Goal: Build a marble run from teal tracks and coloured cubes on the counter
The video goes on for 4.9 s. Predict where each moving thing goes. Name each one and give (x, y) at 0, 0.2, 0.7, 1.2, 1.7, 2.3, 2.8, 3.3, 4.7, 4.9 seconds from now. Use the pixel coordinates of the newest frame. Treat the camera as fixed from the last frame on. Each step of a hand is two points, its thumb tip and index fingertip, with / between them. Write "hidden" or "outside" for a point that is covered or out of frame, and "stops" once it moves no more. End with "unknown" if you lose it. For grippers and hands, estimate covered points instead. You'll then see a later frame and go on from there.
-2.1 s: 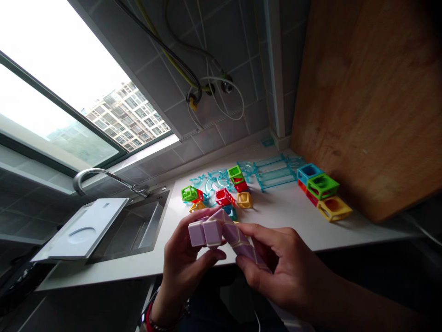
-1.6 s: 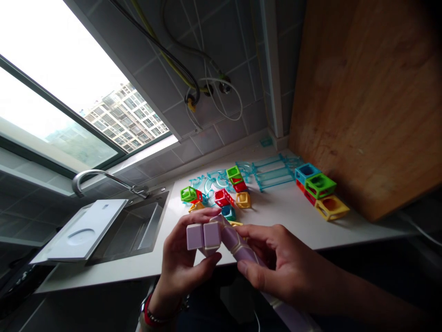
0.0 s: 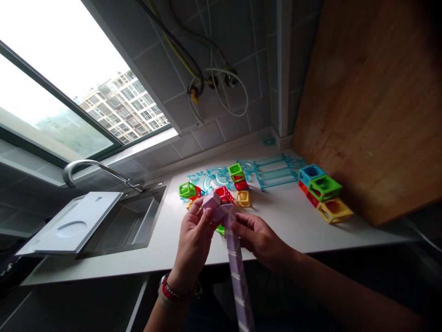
lilac snake twist puzzle: (233, 242) (248, 243) (264, 260) (268, 262) (274, 262) (244, 224) (237, 221) (248, 244) (224, 240) (219, 246)
left hand: (212, 207)/(214, 198) (217, 213)/(211, 200) (229, 218)/(232, 218) (230, 219)/(232, 214) (227, 214)/(234, 209) (238, 217)/(235, 214) (232, 213)/(231, 213) (227, 203)/(233, 210) (206, 244)/(187, 205) (195, 257)/(189, 215)
right hand: (230, 223)/(225, 227) (233, 220)/(231, 224) (231, 225)/(234, 230) (230, 229)/(235, 232) (233, 227)/(235, 235) (232, 228)/(241, 227) (236, 227)/(236, 232) (237, 219)/(238, 226) (235, 254)/(224, 235) (237, 259)/(221, 239)

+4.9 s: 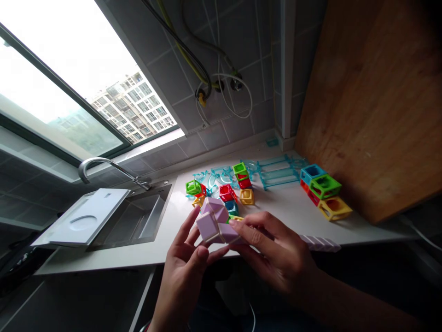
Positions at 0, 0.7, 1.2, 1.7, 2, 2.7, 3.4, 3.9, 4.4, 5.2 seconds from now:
lilac snake twist puzzle: (227, 231) (222, 211) (227, 221) (230, 231) (233, 228) (227, 230) (224, 226) (212, 227) (213, 230) (219, 248)
left hand: (206, 239)/(198, 206) (221, 219)/(209, 195) (229, 235)/(225, 209) (234, 252)/(233, 217) (224, 233)/(218, 202) (206, 222)/(217, 207) (213, 255)/(199, 197) (209, 246)/(207, 207) (207, 244)/(211, 210) (200, 259)/(206, 220)
right hand: (242, 244)/(229, 224) (232, 224)/(224, 209) (236, 231)/(235, 233) (236, 252)/(231, 249) (235, 233)/(238, 234) (233, 225)/(233, 243) (231, 227)/(224, 232) (222, 241)/(211, 234) (219, 254)/(218, 264) (229, 254)/(219, 244)

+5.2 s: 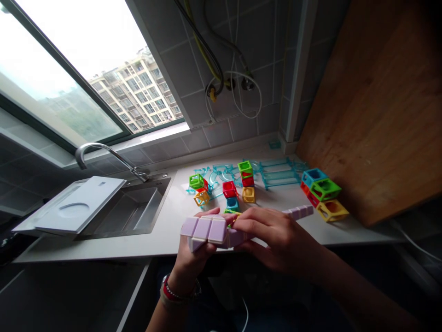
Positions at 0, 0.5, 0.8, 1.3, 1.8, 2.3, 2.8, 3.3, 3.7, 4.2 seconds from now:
lilac snake twist puzzle: (231, 237) (225, 251) (226, 258) (229, 241) (229, 240) (233, 241) (238, 230) (245, 234) stops
right hand: (240, 243)/(231, 233) (240, 256)/(229, 248) (240, 264)/(228, 254) (239, 246)/(226, 229) (240, 239)/(228, 229) (252, 244)/(239, 247) (242, 227)/(235, 219) (246, 235)/(246, 229) (247, 239)/(244, 231) (245, 230)/(246, 229)

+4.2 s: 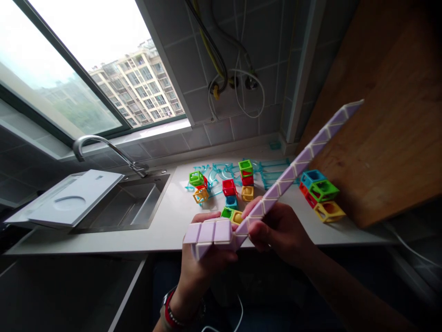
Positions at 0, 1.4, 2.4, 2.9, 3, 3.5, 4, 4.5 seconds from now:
lilac snake twist puzzle: (243, 231) (254, 212) (256, 221) (247, 235) (250, 233) (262, 226) (274, 209) (260, 203)
left hand: (240, 254)/(217, 217) (240, 230)/(228, 232) (234, 227)/(221, 234) (241, 229)/(230, 227) (241, 230)/(229, 227) (248, 223)/(232, 206) (252, 224)/(242, 202) (251, 224)/(241, 212)
right hand: (247, 226)/(247, 225) (253, 228)/(252, 217) (238, 227)/(251, 220) (238, 242)/(244, 223) (241, 241)/(249, 221) (258, 241)/(268, 211) (260, 204)/(257, 204) (260, 194)/(255, 208)

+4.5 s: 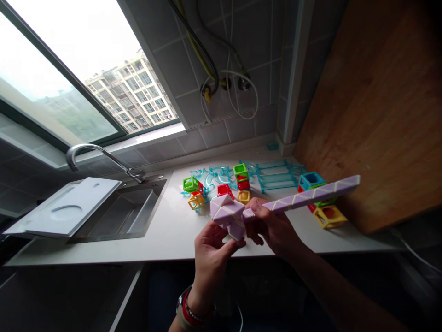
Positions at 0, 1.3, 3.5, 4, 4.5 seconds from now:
lilac snake twist puzzle: (252, 213) (245, 243) (258, 256) (248, 242) (255, 232)
left hand: (243, 237)/(233, 222) (232, 245)/(212, 224) unknown
right hand: (251, 204)/(247, 219) (237, 263)/(233, 232) (264, 280)/(254, 257) (252, 262)/(251, 232) (260, 218)/(263, 221)

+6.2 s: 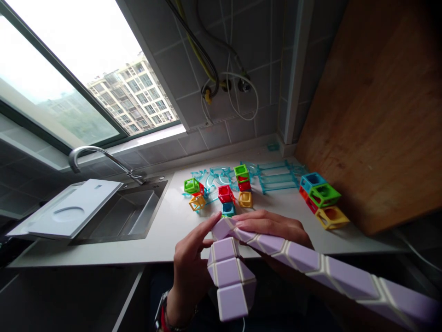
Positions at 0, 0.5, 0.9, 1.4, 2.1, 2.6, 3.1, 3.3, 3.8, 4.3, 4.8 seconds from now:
lilac snake twist puzzle: (249, 238) (248, 247) (249, 242) (258, 249) (245, 242) (248, 258) (243, 245) (242, 246) (243, 248) (241, 250) (240, 254)
left hand: (232, 251)/(218, 216) (235, 261)/(221, 229) (241, 268)/(225, 231) (243, 273)/(245, 250) (229, 260)/(226, 247) (206, 255)/(224, 225) (238, 269)/(237, 234) (236, 268)/(235, 235) (234, 272)/(235, 236) (229, 275)/(232, 237) (230, 279)/(230, 235)
right hand: (253, 252)/(236, 228) (256, 265)/(235, 241) (250, 254)/(240, 238) (264, 251)/(256, 254) (245, 222)/(249, 244) (250, 254)/(240, 258) (243, 249)/(240, 247) (241, 246)/(237, 246) (250, 232)/(244, 234) (251, 236)/(244, 239) (256, 241)/(242, 238)

